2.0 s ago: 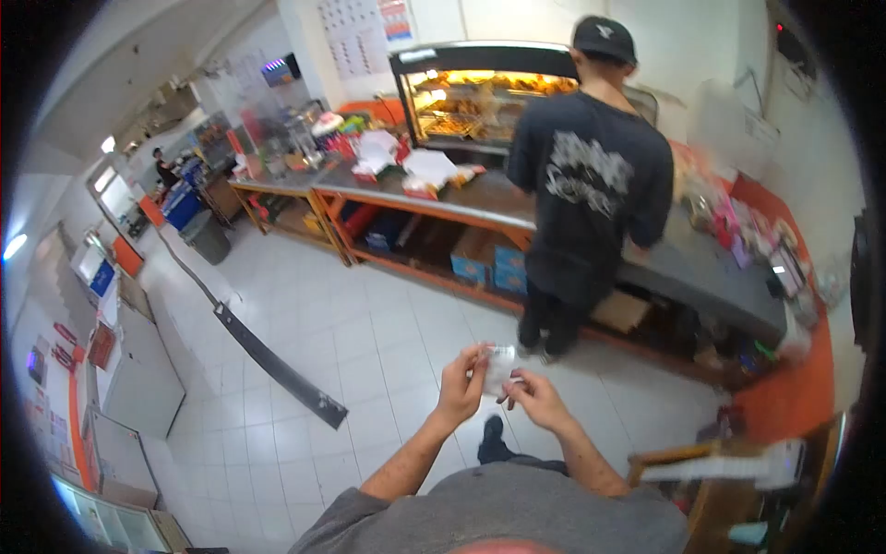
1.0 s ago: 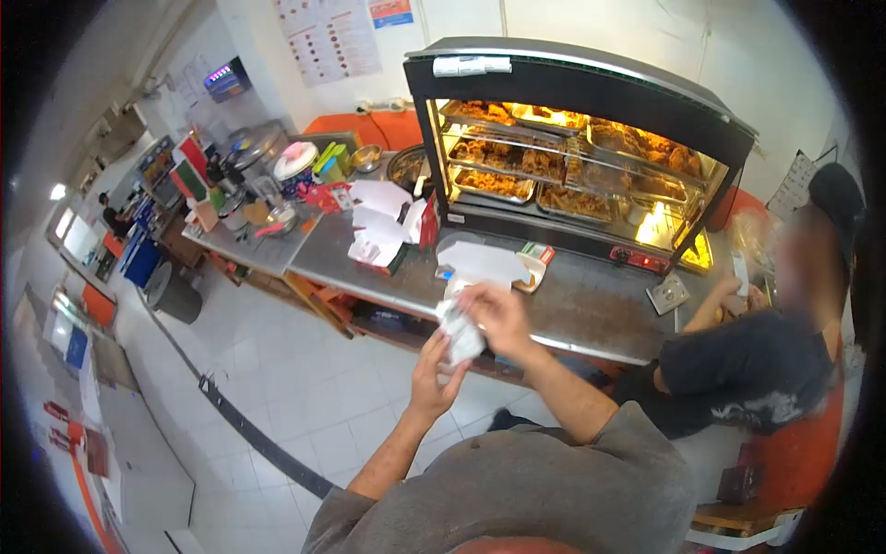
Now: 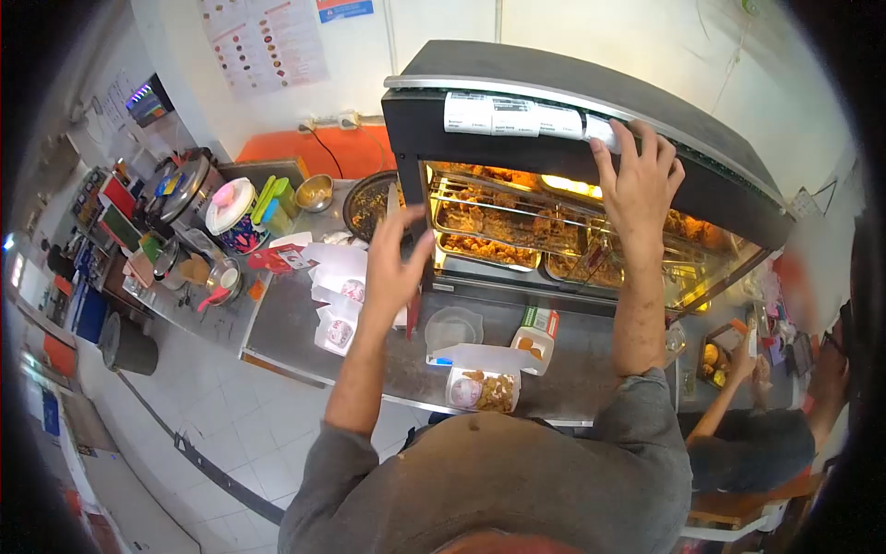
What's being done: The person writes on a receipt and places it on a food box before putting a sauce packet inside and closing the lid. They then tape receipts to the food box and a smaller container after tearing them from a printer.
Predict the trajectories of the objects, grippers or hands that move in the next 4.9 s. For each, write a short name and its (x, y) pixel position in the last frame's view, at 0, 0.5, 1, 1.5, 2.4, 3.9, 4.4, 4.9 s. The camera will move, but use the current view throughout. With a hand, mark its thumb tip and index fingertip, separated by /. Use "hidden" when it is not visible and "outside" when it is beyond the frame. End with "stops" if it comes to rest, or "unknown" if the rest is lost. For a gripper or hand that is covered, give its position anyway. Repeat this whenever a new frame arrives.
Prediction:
long white paper receipt: (515, 116) (498, 120) (520, 160) (522, 212) (521, 252) (515, 188) (515, 166) (514, 144)
left hand: (431, 237)/(421, 213) (462, 129)/(470, 102) (492, 156)/(488, 144) (527, 206)/(518, 168) (506, 191)/(496, 174) (530, 142)/(527, 111) (509, 206)/(504, 178) (450, 401)/(448, 387)
right hand: (599, 145)/(620, 127) (514, 143)/(538, 143) (541, 160)/(556, 165) (531, 233)/(539, 219) (520, 331)/(518, 321) (491, 261)/(487, 261) (549, 363)/(552, 358) (525, 397)/(527, 398)

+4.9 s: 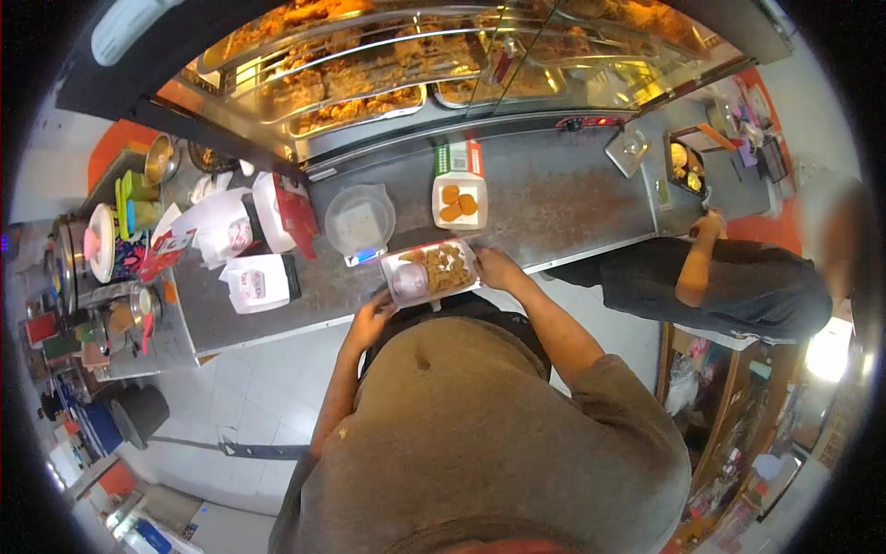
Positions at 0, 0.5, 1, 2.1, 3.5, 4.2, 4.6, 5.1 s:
white takeaway box with rice and chicken: (431, 270) (560, 222) (570, 194) stops
small green and red nugget box: (460, 191) (466, 191) (480, 226) (487, 203) (487, 203) (487, 203) (487, 203) (494, 210)
left hand: (391, 303)/(383, 284) (441, 220)/(429, 211) (447, 263)/(445, 243) (343, 243)/(336, 227) unknown
right hand: (474, 262)/(478, 259) (596, 232)/(599, 232) (525, 248)/(520, 250) (462, 230)/(464, 216) (153, 61)/(178, 1) (193, 59)/(213, 28) (203, 51)/(218, 28) (508, 243)/(523, 244)

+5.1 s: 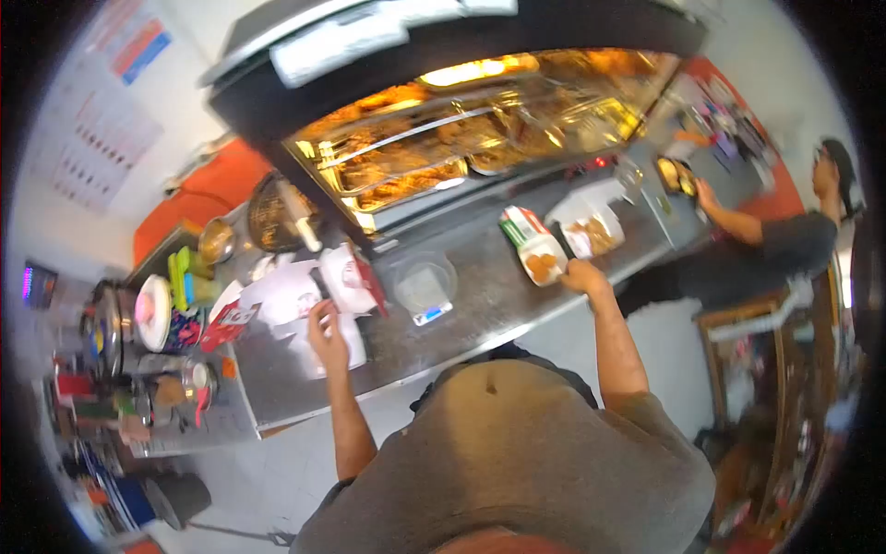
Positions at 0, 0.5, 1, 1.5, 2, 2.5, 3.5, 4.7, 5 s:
small green and red nugget box: (536, 249) (536, 252) (569, 312) (711, 364) (784, 334) (791, 241) (714, 175) stops
left hand: (333, 311)/(328, 302) (510, 281)/(508, 272) (540, 303)/(543, 300) (698, 345)/(695, 349) (780, 323)/(776, 329) (788, 234)/(786, 236) (709, 182)/(701, 188) (725, 204)/(722, 208) (719, 193)/(714, 197)
right hand: (553, 275)/(565, 275) (554, 276)/(556, 277) (580, 347)/(584, 335) (729, 344)/(711, 339) (778, 377)/(769, 370) (774, 339)/(769, 343) (749, 115)/(747, 114) (736, 115)/(734, 114) (761, 114)/(761, 114)

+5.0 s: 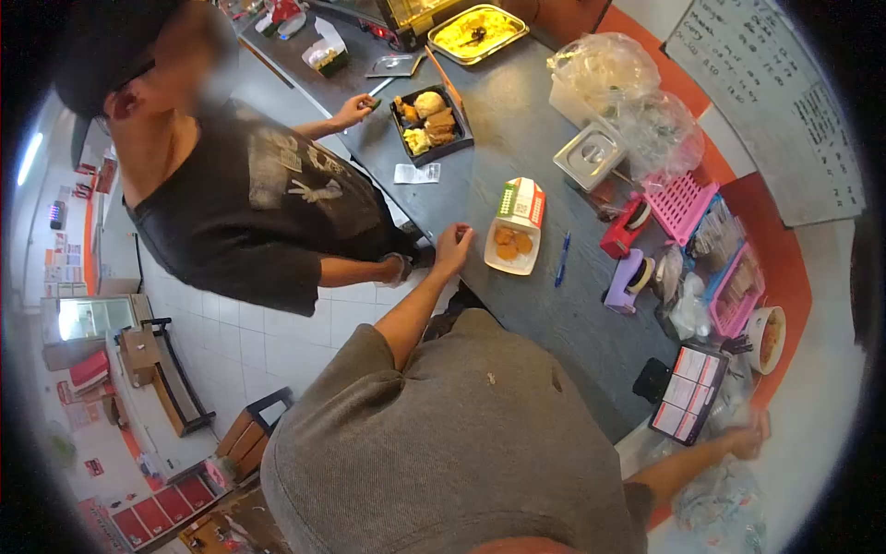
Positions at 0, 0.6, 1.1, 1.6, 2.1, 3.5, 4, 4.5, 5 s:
small green-labelled sauce cup: (755, 427) (521, 238) stops
blue pen: (562, 259) (566, 244) (563, 263) (576, 272) (483, 233) (462, 220) stops
short white paper receipt: (417, 173) (417, 173) (443, 182) stops
left hand: (471, 232)/(467, 228) (456, 207)/(449, 196) (465, 209)/(452, 187) (434, 197)/(443, 183) (443, 202)/(446, 177) stops
right hand: (750, 418)/(750, 422) (553, 243)/(555, 241) (559, 249)/(572, 242) (563, 246)/(560, 245) (471, 207)/(465, 209) (457, 197)/(457, 203) stops

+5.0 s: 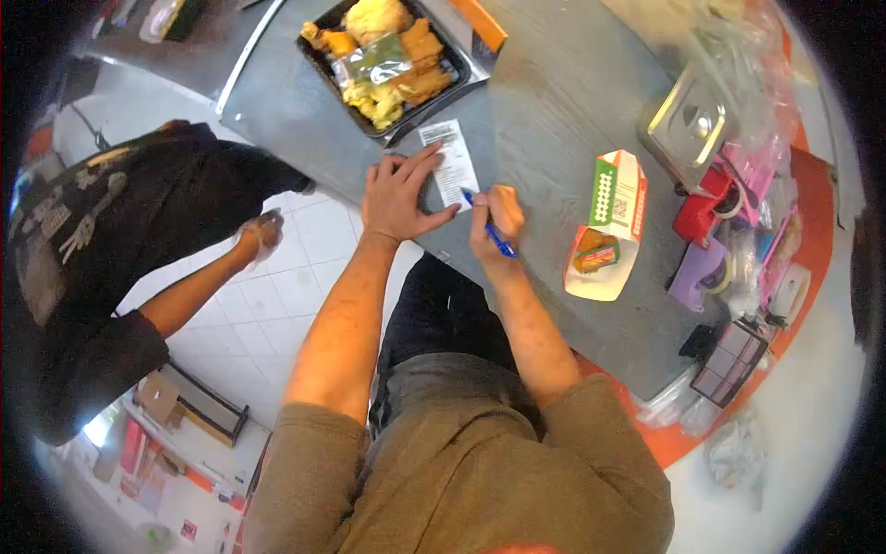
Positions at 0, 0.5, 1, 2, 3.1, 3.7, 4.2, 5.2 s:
blue pen: (489, 224) (492, 226) (492, 227) (471, 213) (460, 164) (471, 168) stops
left hand: (452, 210)/(437, 161) (455, 212)/(439, 162) (453, 211)/(439, 161) (452, 210)/(440, 163) (455, 211)/(439, 159) (458, 211)/(446, 159) (455, 211)/(441, 158) (530, 249)/(526, 197)
right hand: (479, 200)/(480, 210) (482, 200)/(485, 209) (481, 200)/(482, 209) (461, 191)/(465, 192) (467, 176)/(492, 179) (708, 270)/(715, 269) (753, 241)/(756, 244) (779, 300)/(773, 293)

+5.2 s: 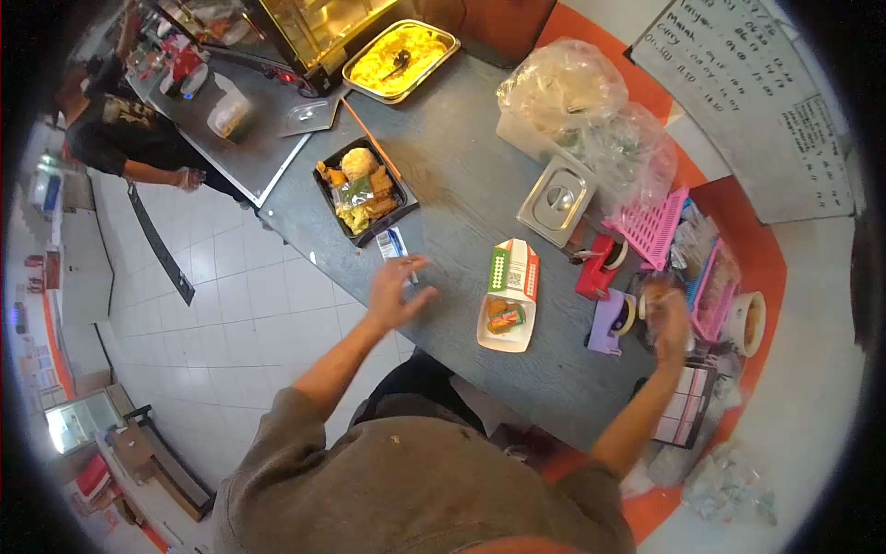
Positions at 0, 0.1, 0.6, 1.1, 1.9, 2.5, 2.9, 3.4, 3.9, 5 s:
orange-lidded katsu meal box: (363, 188) (363, 188) (363, 188) (363, 188) (362, 195) (369, 178) (370, 171) (373, 190) stops
clear packet of brown sauce: (656, 294) (560, 321) (414, 293) (349, 210) (387, 226) (387, 226) (387, 226) hidden hidden hidden
left hand: (431, 296)/(424, 262) (485, 336)/(486, 293) (380, 290)/(385, 292) (308, 191)/(313, 185) (336, 169)/(328, 143) (349, 125)/(358, 93) (356, 119)/(344, 86) (315, 181)/(324, 175) (333, 187)/(335, 169) (345, 160)/(348, 154)
right hand: (665, 300)/(658, 298) (577, 326)/(568, 318) (409, 308)/(414, 293) (321, 203)/(327, 194) (388, 171)/(433, 165) (433, 163)/(455, 132) (434, 153)/(452, 132) (413, 230)/(407, 210) (395, 222)/(410, 210) (399, 209)/(403, 213)

